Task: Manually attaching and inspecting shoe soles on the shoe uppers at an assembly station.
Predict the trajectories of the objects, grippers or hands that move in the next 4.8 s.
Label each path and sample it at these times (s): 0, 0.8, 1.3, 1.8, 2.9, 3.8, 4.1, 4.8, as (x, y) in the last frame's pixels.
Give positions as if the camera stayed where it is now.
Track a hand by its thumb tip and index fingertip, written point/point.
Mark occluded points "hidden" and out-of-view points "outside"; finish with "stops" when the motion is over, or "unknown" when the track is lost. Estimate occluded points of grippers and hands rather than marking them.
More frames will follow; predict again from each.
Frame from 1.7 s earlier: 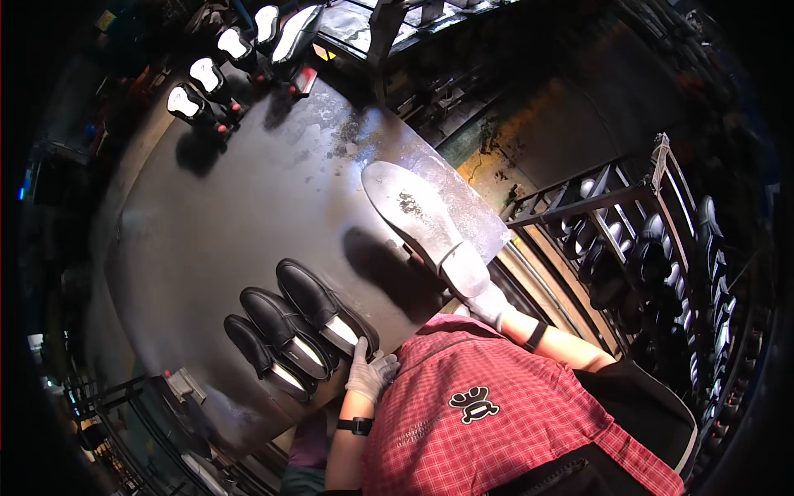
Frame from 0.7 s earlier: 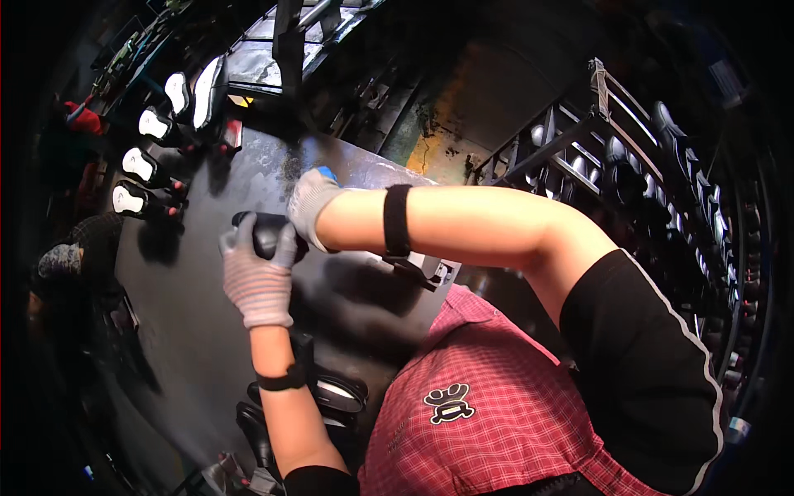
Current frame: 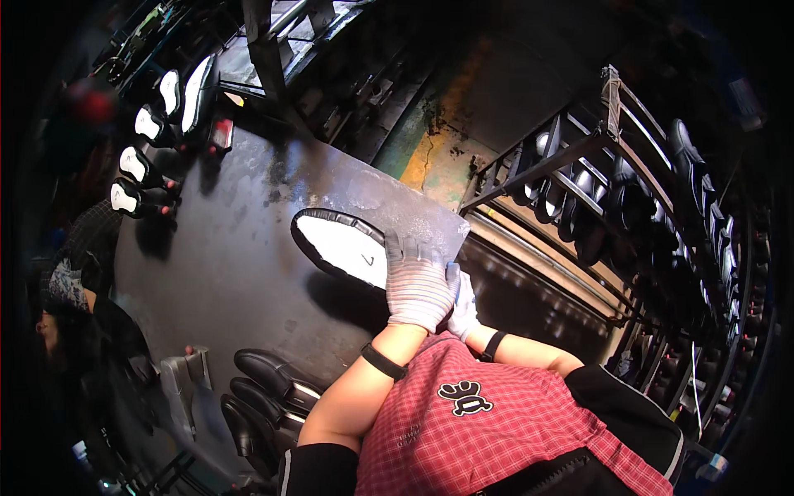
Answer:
black loafer upper with white insole: (347, 247) (345, 237) (229, 111) (216, 97) stops
black loafer upper with white insole: (275, 376) (275, 376) (275, 376) (275, 376) (270, 360) (259, 233) (310, 241) (338, 250)
metal shoe last on stand: (181, 387) (197, 400) (215, 357) (281, 247) (370, 257) (358, 267) hidden hidden
left hand: (452, 266)/(430, 253) (183, 417)/(189, 404) (193, 376)/(201, 354) (308, 246)/(317, 229) (305, 389)/(311, 383) (259, 212)/(239, 196) (388, 235)/(384, 232) (436, 261)/(415, 251)
right hand: (441, 292)/(444, 271) (407, 310)/(378, 273) (216, 228)/(205, 162) (355, 277)/(323, 233) (437, 311)/(431, 293) (305, 241)/(311, 233) (428, 294)/(432, 247) (440, 256)/(423, 253)

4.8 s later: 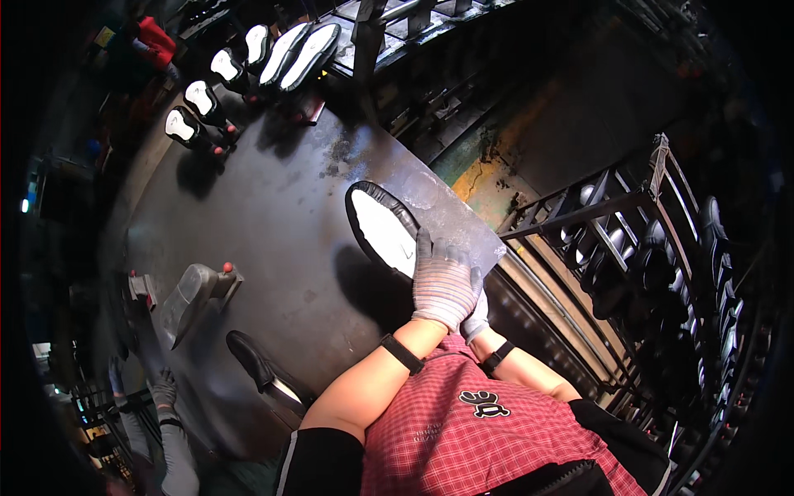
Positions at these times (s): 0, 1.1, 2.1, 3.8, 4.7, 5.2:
black loafer upper with white insole: (387, 233) (213, 184) (169, 181) stops
black loafer upper with white insole: (263, 368) (263, 368) (278, 338) (397, 227) (388, 233) (203, 177)
metal shoe last on stand: (189, 301) (211, 286) (389, 247) hidden hidden hidden
left hand: (475, 270)/(457, 256) (187, 301)/(205, 286) (303, 371)/(283, 358) (409, 199)/(415, 200) (373, 204)/(373, 206) (198, 296)/(202, 290)
right hand: (474, 271)/(458, 265) (237, 215)/(238, 158) (428, 300)/(431, 231) (428, 272)/(442, 238) (447, 324)/(441, 274) (281, 216)/(254, 173)

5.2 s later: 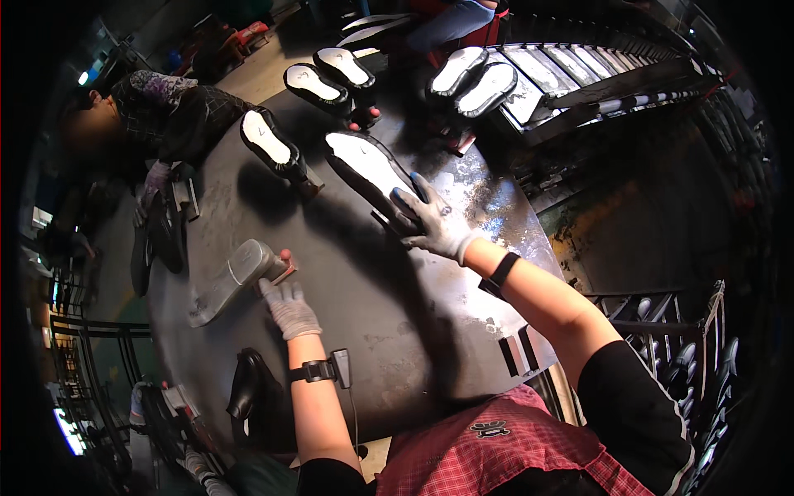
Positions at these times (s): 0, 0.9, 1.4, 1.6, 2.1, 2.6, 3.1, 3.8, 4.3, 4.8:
black loafer upper with white insole: (370, 174) (405, 117) (405, 117) (405, 117) (405, 117) (405, 117) (405, 117) hidden hidden hidden
black loafer upper with white insole: hidden hidden (646, 404) (646, 404) (626, 401) (604, 429) (568, 445) (447, 359) (440, 339) (427, 317)
black loafer upper with white insole: hidden hidden (636, 373) (636, 373) (636, 373) (610, 414) (587, 428) (400, 345) stops
black loafer upper with white insole: hidden hidden (631, 344) (631, 344) (631, 344) (622, 363) (558, 460) (333, 345) (339, 348) (339, 348)
black loafer upper with white insole: hidden hidden (627, 321) (627, 321) (627, 321) (618, 343) (539, 456) (303, 375) (303, 366) (303, 366)
metal shoe last on stand: (236, 280) (452, 282) (507, 301) (503, 298) (503, 298) (503, 298) (503, 298) (489, 283) (490, 285) (476, 278)
left hand: (264, 285)/(264, 277) (422, 286)/(437, 270) (449, 282)/(462, 279) (453, 333)/(454, 321) (589, 371)/(601, 354) (596, 374)/(600, 359) (507, 492)/(497, 479) (369, 417)/(353, 404) (444, 377)/(447, 388) (408, 369)/(403, 357)
right hand: (407, 242)/(399, 187) (481, 323)/(466, 281) (507, 360)/(528, 307) (589, 394)/(611, 378) (631, 399)/(632, 398) (592, 443)/(596, 442) (572, 454)/(573, 436) (476, 348)/(494, 313) (507, 345)/(535, 289) (515, 341)/(525, 312)

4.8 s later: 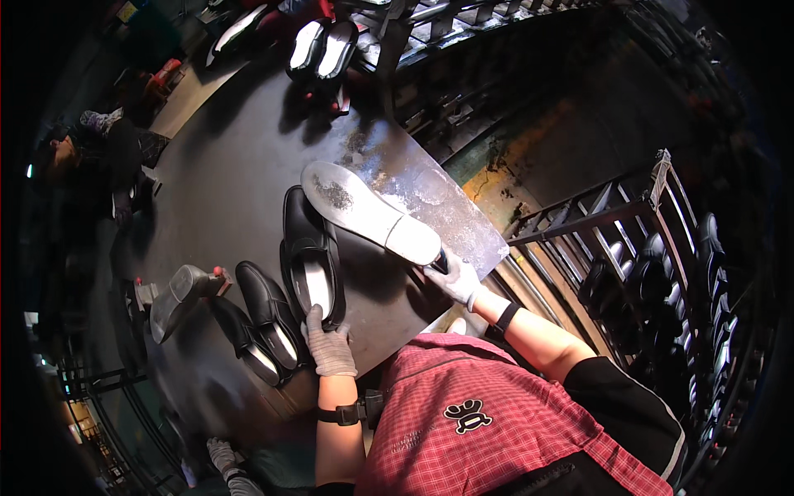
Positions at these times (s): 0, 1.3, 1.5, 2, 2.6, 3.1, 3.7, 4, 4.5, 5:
black loafer upper with white insole: (310, 254) (345, 202) (350, 213) (361, 210) (238, 150) (213, 142) stops
black loafer upper with white insole: (309, 291) (309, 291) (309, 291) (309, 291) (309, 291) (309, 291) (320, 300) (326, 265) (319, 192) (418, 227)
metal shoe last on stand: (181, 299) (181, 299) (181, 299) (181, 299) (201, 278) (323, 209) (422, 240) (422, 239) (387, 204) hidden
left hand: (314, 310)/(315, 302) (432, 216)/(421, 212) (442, 227)/(427, 223) (275, 248)/(248, 246) (176, 285)/(191, 269) (313, 264)/(312, 254) (332, 349)/(339, 354) (318, 315)/(327, 306) (323, 222)/(279, 208) (435, 186)/(434, 203)
right hand: (430, 267)/(435, 236) (443, 251)/(455, 224) (435, 255)/(440, 236) (426, 267)/(420, 217) (257, 191)/(259, 139) (374, 244)/(350, 194) (452, 309)/(466, 274) (452, 302)/(454, 288) (391, 234)/(394, 225) (451, 274)/(461, 257)

